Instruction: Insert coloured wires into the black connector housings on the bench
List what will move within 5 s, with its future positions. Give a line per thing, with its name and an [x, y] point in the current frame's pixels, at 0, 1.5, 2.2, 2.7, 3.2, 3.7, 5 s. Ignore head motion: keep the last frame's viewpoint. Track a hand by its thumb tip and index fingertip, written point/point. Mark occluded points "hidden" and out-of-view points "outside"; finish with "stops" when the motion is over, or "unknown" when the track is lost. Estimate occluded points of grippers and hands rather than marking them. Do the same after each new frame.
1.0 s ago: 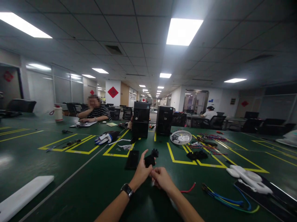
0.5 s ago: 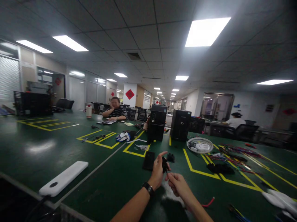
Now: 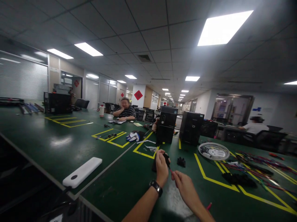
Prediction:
red wire: [174, 178] [136, 180] stops
black connector housing: [166, 160] [187, 171] [189, 163] [185, 162] [174, 164] [178, 166] [178, 166]
black connector housing: [181, 162] [181, 162] [181, 162] [180, 161] [169, 162] stops
black connector housing: hidden hidden hidden hidden hidden [232, 177] [187, 181]
left hand: [162, 152]/[166, 153] [176, 158]/[179, 161] [183, 181]/[188, 177] [183, 183]/[186, 175] [183, 182]/[188, 174] [187, 183]/[191, 177] [184, 171]/[188, 174]
right hand: [173, 171]/[173, 181] [186, 177]/[182, 161] [189, 167]/[186, 156] [185, 167]/[182, 155] [174, 170]/[172, 156] [226, 180]/[225, 176] outside

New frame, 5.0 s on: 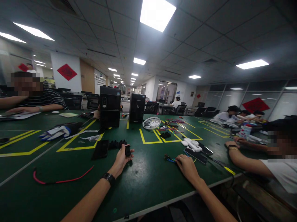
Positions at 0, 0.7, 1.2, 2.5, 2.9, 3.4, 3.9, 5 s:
green and yellow wire: [173, 161] [131, 150] [136, 154] [133, 152] [132, 145] [83, 160] [68, 174] [68, 174]
black connector housing: [128, 151] [122, 147] [121, 146] [123, 145] [116, 136] [57, 143] hidden [130, 142]
left hand: [124, 145]/[129, 145] [113, 140]/[116, 140] [114, 140]/[117, 141] [116, 137]/[119, 139] [105, 131]/[109, 130] [25, 134]/[41, 132] unknown
right hand: [177, 160]/[175, 161] [128, 148]/[126, 149] [129, 151]/[127, 151] [129, 152]/[127, 157] [125, 147]/[124, 152] [79, 152]/[77, 160] [75, 153]/[75, 138] [152, 134]/[152, 130]

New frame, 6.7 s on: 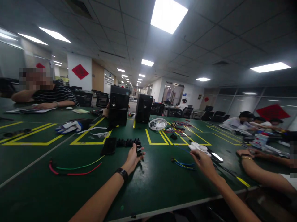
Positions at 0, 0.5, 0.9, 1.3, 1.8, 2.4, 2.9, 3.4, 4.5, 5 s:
blue wire: [195, 158] [146, 156] [146, 158] [146, 158] [149, 156] [147, 155] [141, 145] [100, 165] stops
black connector housing: [139, 151] [131, 145] [130, 144] [131, 144] [132, 141] [128, 142] [97, 134] [122, 141] [144, 140] [145, 142]
left hand: [136, 144]/[139, 146] [126, 140]/[128, 141] [125, 139]/[127, 140] [126, 138]/[128, 139] [136, 141]/[131, 137] [125, 135]/[130, 138] [87, 127]/[94, 129] [116, 133]/[121, 134] [154, 163]/[158, 156] [155, 162]/[159, 157]
right hand: [191, 154]/[189, 154] [146, 159]/[144, 159] [146, 160]/[144, 160] [147, 160]/[145, 160] [148, 160]/[147, 157] [146, 157]/[145, 160] [139, 149]/[134, 149] [134, 147]/[131, 135] [145, 143]/[142, 133] unknown

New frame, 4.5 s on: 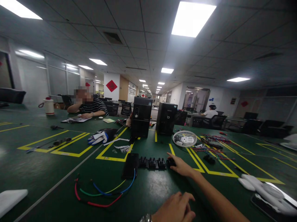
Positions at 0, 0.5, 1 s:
left hand: [193, 215]/[198, 201] [193, 211]/[197, 202] [176, 178]/[173, 176]

